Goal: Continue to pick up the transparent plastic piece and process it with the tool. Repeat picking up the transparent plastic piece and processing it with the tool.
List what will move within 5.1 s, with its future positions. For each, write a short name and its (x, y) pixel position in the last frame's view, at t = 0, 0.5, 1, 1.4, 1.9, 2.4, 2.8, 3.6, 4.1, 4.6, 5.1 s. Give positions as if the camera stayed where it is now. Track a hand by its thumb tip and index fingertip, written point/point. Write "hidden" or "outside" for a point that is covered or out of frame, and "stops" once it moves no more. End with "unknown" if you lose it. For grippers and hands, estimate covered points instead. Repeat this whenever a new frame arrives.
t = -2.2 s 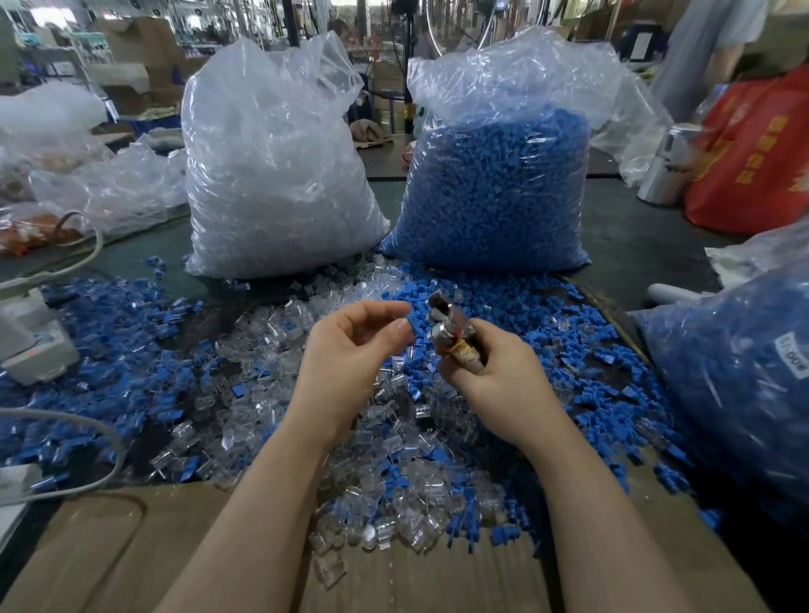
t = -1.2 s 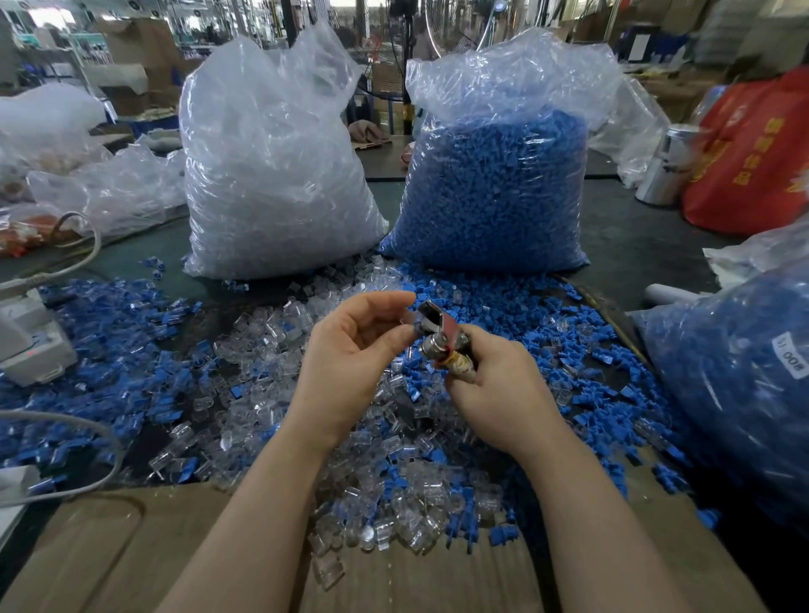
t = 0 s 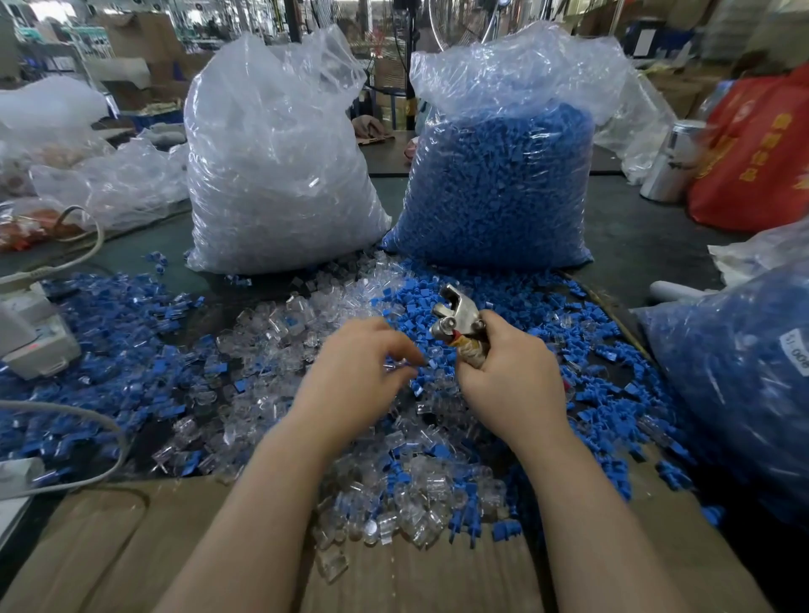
metal pliers with taped handle: (461, 324) (454, 329) (453, 322) (462, 315) (472, 308) (464, 306) (465, 306) (458, 310) (460, 320) (444, 333) (443, 333)
small transparent plastic piece: hidden hidden hidden hidden (407, 336) (414, 329) (418, 332) (424, 325) (413, 312) stops
left hand: (420, 362)/(427, 357) (417, 375)/(420, 367) (429, 352)/(436, 348) (432, 405)/(425, 393) (414, 347)/(407, 327) (414, 345)/(402, 314) (422, 342)/(417, 318) (431, 337)/(426, 317) (414, 324)/(407, 305) (416, 325)/(408, 304) (417, 325)/(411, 299)
right hand: (460, 353)/(472, 357) (457, 360)/(471, 368) (437, 347)/(448, 347) (443, 336)/(456, 341) (446, 327)/(456, 334) (438, 325)/(449, 337) (435, 324)/(447, 336) (433, 329)/(440, 338) (441, 341)/(447, 342) (428, 356)/(434, 353) (444, 361)/(446, 360)

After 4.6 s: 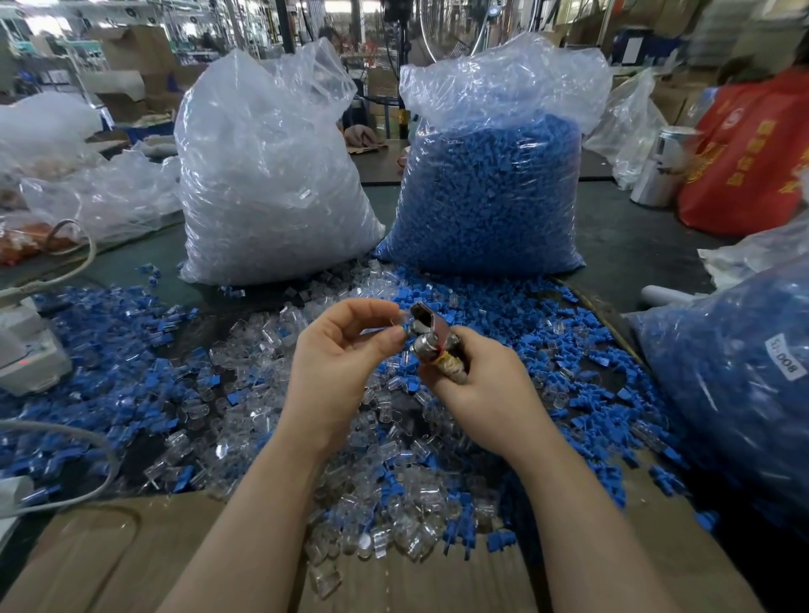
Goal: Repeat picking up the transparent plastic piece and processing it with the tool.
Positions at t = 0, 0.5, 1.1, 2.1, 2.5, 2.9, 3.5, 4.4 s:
metal pliers with taped handle: (436, 341) (434, 341) (449, 329) (451, 327) (451, 328) (450, 329) (408, 371) (396, 379)
left hand: (407, 334)/(399, 313) (408, 334)/(401, 308) (188, 368)/(178, 369) (408, 389)/(411, 368) (412, 380)/(412, 374) (385, 371)/(400, 372) (359, 338)/(357, 351) (372, 338)/(358, 333)
right hand: (421, 365)/(427, 361) (436, 369)/(438, 368) (438, 356)/(448, 357) (439, 353)/(452, 353) (439, 356)/(450, 357) (437, 356)/(446, 355) (419, 389)/(429, 388) (403, 395)/(410, 383)

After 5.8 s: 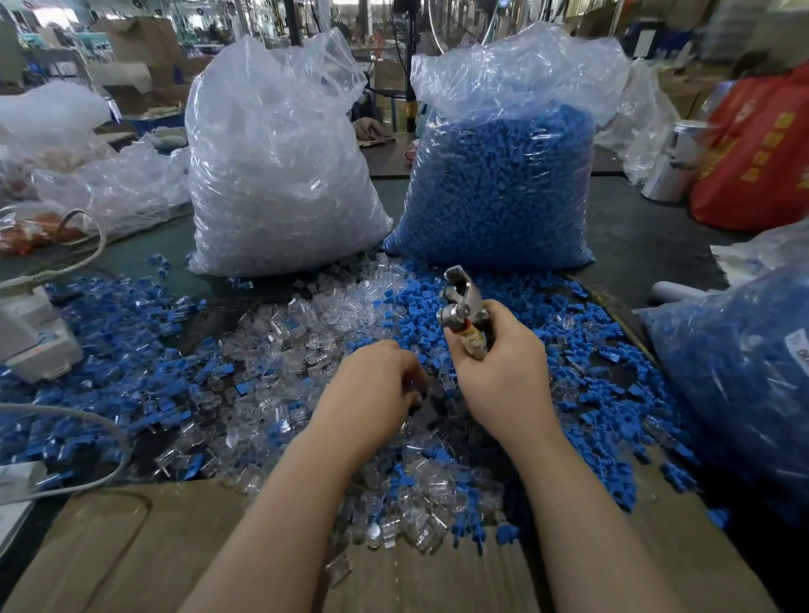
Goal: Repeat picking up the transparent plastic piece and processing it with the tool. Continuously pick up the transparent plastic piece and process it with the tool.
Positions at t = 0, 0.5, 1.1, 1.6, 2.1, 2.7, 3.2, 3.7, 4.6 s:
metal pliers with taped handle: (465, 311) (481, 300) (472, 304) (469, 305) (465, 310) (450, 332) (449, 333) (446, 335) (474, 319)
left hand: (421, 388)/(430, 381) (413, 330)/(414, 315) (424, 331)/(426, 315) (441, 333)/(434, 309) (431, 330)/(427, 310) (419, 327)/(412, 292) (421, 330)/(413, 291) (416, 330)/(411, 290) (225, 345)/(196, 339)
right hand: (443, 334)/(454, 337) (445, 313)/(451, 324) (435, 320)/(443, 324) (434, 324)/(444, 331) (437, 326)/(437, 326) (431, 353)/(438, 351) (435, 353)/(438, 349) (445, 358)/(442, 345) (461, 343)/(469, 337)

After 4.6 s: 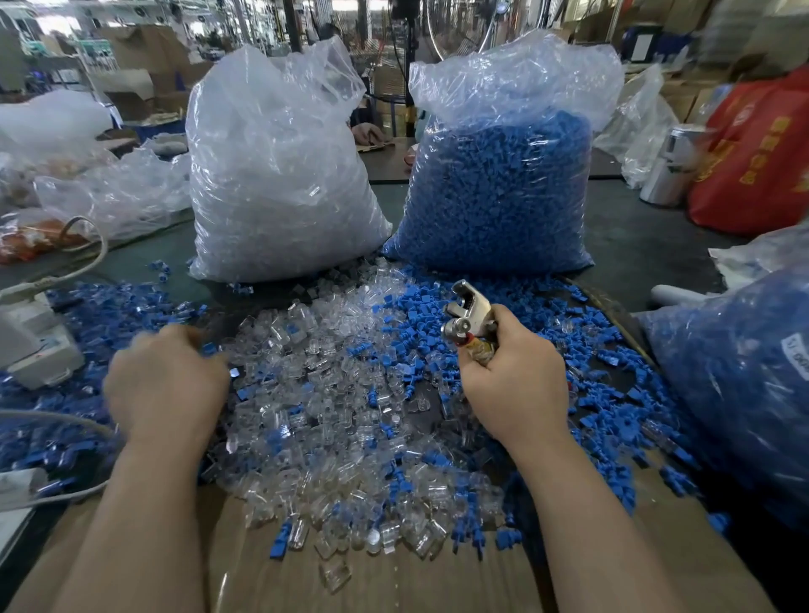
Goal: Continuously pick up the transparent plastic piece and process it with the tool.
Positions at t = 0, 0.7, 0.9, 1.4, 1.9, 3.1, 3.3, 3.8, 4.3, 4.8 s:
metal pliers with taped handle: (471, 322) (461, 327) (459, 329) (456, 329) (453, 327) (468, 316) (479, 312) (488, 305) (486, 308) (480, 310)
left hand: (224, 349)/(196, 343) (422, 368)/(417, 367) (425, 376)/(420, 379) (420, 381)/(421, 387) (431, 342)/(427, 341) (433, 362)/(444, 356) (426, 346)/(437, 333) (436, 341)/(440, 319) (442, 343)/(437, 322) (439, 340)/(433, 317)
right hand: (459, 347)/(467, 341) (453, 353)/(462, 349) (452, 353)/(463, 352) (448, 353)/(458, 352) (427, 349)/(434, 339) (444, 338)/(452, 336) (448, 328)/(456, 334) (451, 321)/(454, 320) (446, 322)/(453, 320) (442, 324)/(450, 326)

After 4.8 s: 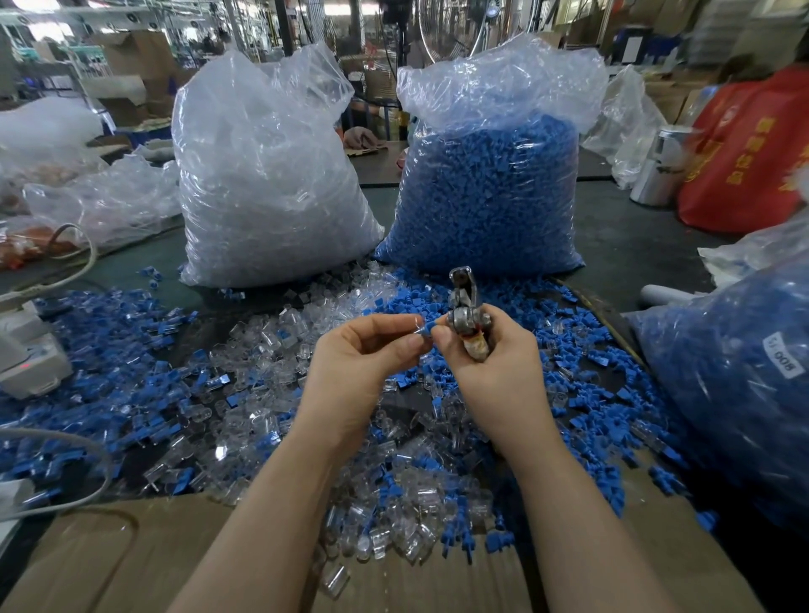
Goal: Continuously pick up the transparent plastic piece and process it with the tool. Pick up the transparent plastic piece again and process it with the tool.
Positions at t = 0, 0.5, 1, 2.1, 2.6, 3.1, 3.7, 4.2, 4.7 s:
metal pliers with taped handle: (466, 313) (453, 317) (442, 337) (438, 339) (447, 335) (445, 336) (424, 340) (433, 308) (430, 306)
small transparent plastic piece: (421, 326) (409, 322) (401, 315) (408, 319) (255, 310) hidden hidden hidden hidden
small blue plastic clip: (429, 327) (419, 327) (410, 320) (413, 322) (259, 312) hidden hidden hidden hidden
left hand: (426, 343)/(420, 321) (421, 335)/(415, 318) (407, 331)/(399, 307) (415, 335)/(405, 304) (255, 303)/(262, 302) (178, 326)/(193, 322) (427, 360)/(422, 341) (397, 374)/(410, 355) (411, 387)/(432, 369)
right hand: (430, 328)/(437, 330) (423, 336)/(424, 330) (423, 355)/(430, 353) (439, 364)/(437, 361) (437, 359)/(453, 365) (435, 362)/(444, 353) (444, 387)/(443, 350) (458, 354)/(455, 328) (443, 353)/(450, 350)

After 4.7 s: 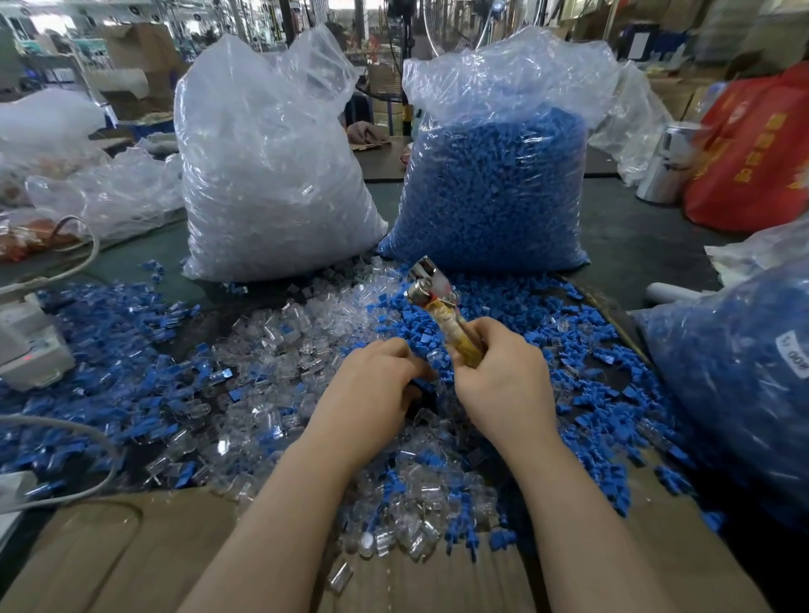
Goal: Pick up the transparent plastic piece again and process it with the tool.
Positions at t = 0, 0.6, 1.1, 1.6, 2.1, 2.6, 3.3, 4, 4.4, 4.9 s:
metal pliers with taped handle: (437, 302) (441, 299) (444, 297) (462, 279) (489, 273) (487, 273) (474, 268) (444, 277) stops
left hand: (417, 384)/(438, 366) (429, 388)/(430, 375) (429, 377)/(426, 373) (411, 326)/(422, 318) (435, 414)/(437, 407) (434, 423)/(439, 411) (402, 321)/(414, 308) (413, 326)/(421, 340) (415, 324)/(418, 320) (423, 342)/(418, 319)
right hand: (450, 350)/(457, 347) (448, 347)/(453, 352) (444, 345)/(450, 355) (428, 334)/(431, 341) (448, 322)/(454, 332) (453, 330)/(458, 334) (437, 323)/(446, 335) (428, 333)/(441, 347) (423, 335)/(434, 349) (426, 333)/(430, 345)

